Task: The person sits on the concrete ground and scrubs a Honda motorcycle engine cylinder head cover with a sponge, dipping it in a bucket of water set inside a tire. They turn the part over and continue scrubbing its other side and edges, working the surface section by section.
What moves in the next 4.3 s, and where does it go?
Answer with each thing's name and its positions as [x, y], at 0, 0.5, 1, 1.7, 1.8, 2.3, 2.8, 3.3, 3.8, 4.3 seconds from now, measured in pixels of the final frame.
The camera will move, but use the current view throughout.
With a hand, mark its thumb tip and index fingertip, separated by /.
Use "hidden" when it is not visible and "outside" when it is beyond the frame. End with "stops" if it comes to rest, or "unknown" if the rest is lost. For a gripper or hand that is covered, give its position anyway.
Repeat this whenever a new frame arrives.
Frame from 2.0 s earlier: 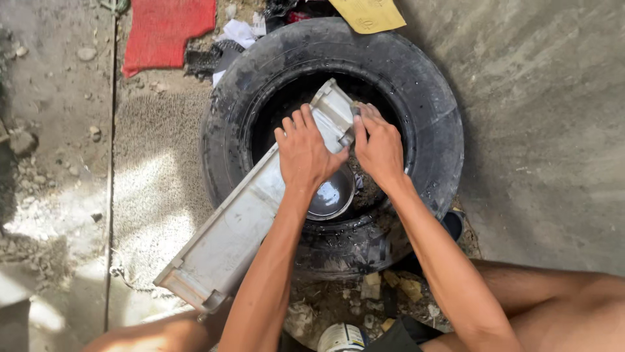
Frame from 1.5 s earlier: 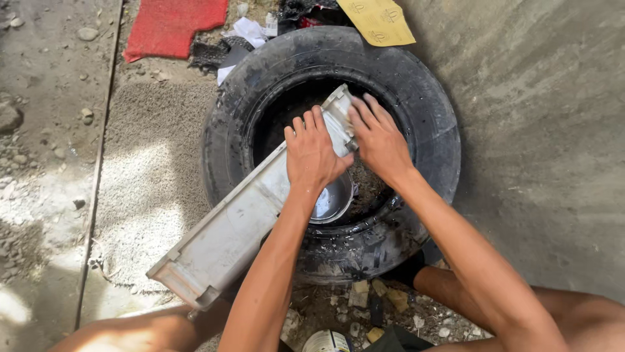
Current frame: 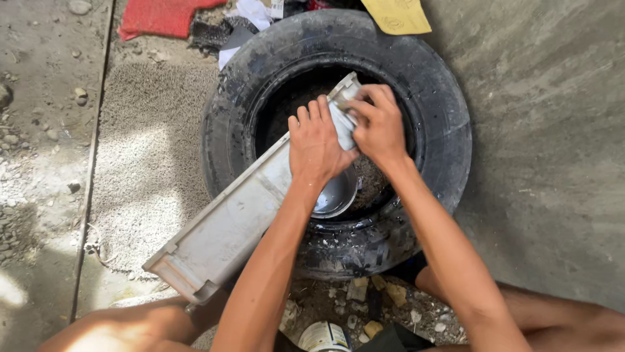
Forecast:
silver Honda cylinder head cover: [252, 196] [254, 193] [257, 190] [265, 177] [264, 176] [273, 174] [276, 176] [252, 166] [225, 169] [229, 186]
small yellowish scrubbing pad: [345, 106] [351, 109] [363, 96] hidden hidden hidden hidden [310, 153] [283, 139] [265, 142]
left hand: [357, 151]/[320, 96] [356, 149]/[320, 94] [358, 150]/[320, 97] [345, 134]/[309, 89] [346, 133]/[309, 88] [268, 139]/[257, 142] [264, 153]/[261, 161] [197, 145]/[203, 147] [165, 156]/[176, 158] [179, 186]/[193, 182]
right hand: [358, 114]/[345, 105] [363, 115]/[355, 106] [366, 107]/[366, 91] [320, 198]/[318, 192] [314, 198]/[309, 189] [310, 197]/[303, 185] [302, 179]/[301, 174] [303, 147]/[294, 142] [283, 138]/[281, 133] [264, 144]/[266, 138]

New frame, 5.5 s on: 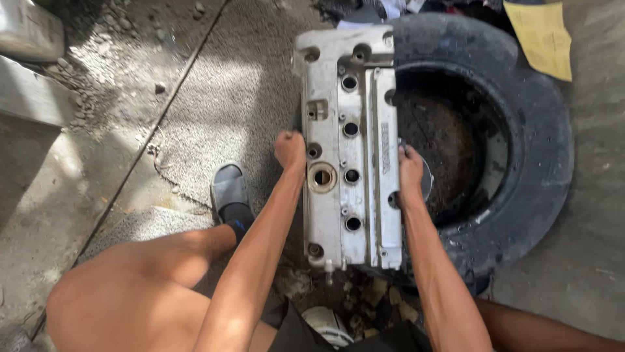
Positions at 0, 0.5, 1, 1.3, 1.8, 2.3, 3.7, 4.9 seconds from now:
small yellowish scrubbing pad: [403, 148] [428, 152] [331, 177] [340, 222] [339, 221] [345, 224] hidden hidden
left hand: [294, 124]/[294, 129] [300, 111]/[294, 110] [308, 190]/[327, 158] [336, 240]/[334, 210] [339, 235]/[330, 201] [345, 242]/[337, 211] [347, 253]/[347, 230] [342, 206]/[339, 180]
right hand: [396, 131]/[387, 130] [416, 136]/[420, 130] [334, 187]/[332, 174] [368, 147]/[400, 121] [372, 153]/[399, 125] stops

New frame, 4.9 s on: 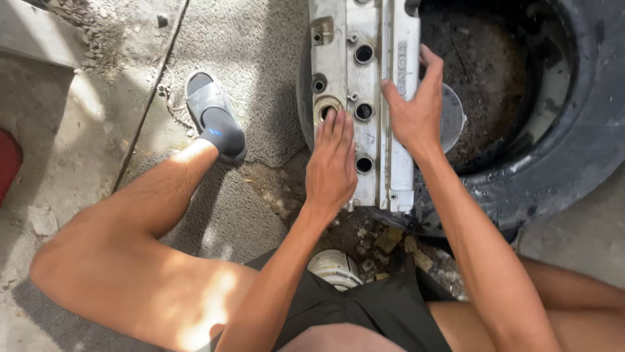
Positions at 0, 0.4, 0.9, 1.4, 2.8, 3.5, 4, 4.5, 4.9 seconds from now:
left hand: [350, 146]/[347, 116] [348, 76]/[340, 42] [349, 61]/[340, 27] outside outside outside outside outside outside

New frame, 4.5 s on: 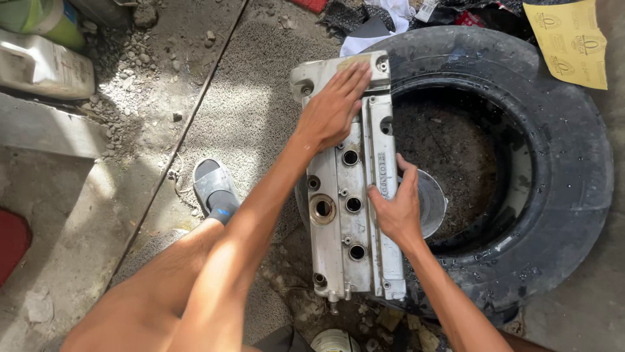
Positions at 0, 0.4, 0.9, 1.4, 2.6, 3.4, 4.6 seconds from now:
small yellowish scrubbing pad: [353, 65] [356, 53] [341, 60] [329, 63] [370, 50] [354, 65] [334, 68]
left hand: [360, 100]/[366, 67] [362, 84]/[362, 50] [349, 77]/[334, 47] [340, 85]/[321, 51] [393, 87]/[386, 52] [345, 92]/[362, 68] [335, 88]/[332, 48]

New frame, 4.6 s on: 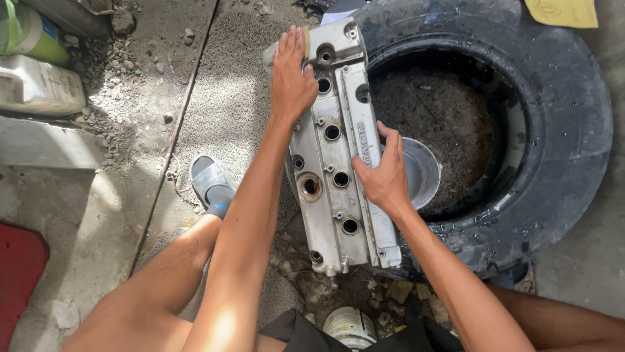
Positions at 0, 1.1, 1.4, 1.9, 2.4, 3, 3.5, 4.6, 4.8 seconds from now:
small yellowish scrubbing pad: [304, 42] [317, 149] [319, 137] [317, 131] [318, 131] [319, 123] [315, 111] [299, 111] [303, 105]
left hand: [308, 63]/[299, 21] [302, 171]/[314, 138] [307, 164]/[315, 128] [310, 161]/[310, 125] [314, 163]/[311, 128] [313, 156]/[307, 124] [305, 133]/[305, 101] [293, 107]/[285, 104] [298, 98]/[292, 108]

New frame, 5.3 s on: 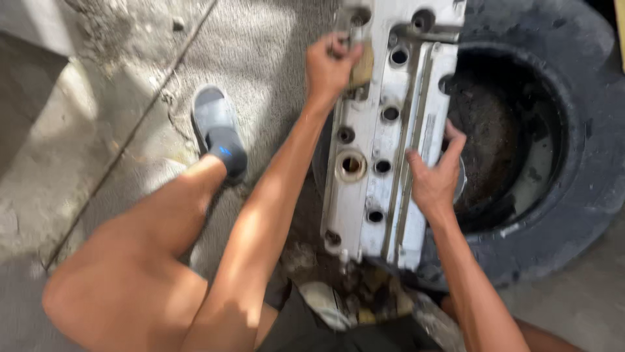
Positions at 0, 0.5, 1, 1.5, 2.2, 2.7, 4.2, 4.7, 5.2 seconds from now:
small yellowish scrubbing pad: [361, 65] [358, 69] [364, 64] [368, 70] [399, 15] [367, 48] [346, 58] [347, 58] [350, 68]
left hand: [362, 43]/[348, 53] [359, 50]/[342, 57] [362, 49]/[345, 59] [367, 50]/[347, 59] [404, 2]/[385, 7] [367, 36]/[349, 48] [358, 56]/[340, 61] [358, 60]/[339, 63] [361, 62]/[342, 65]

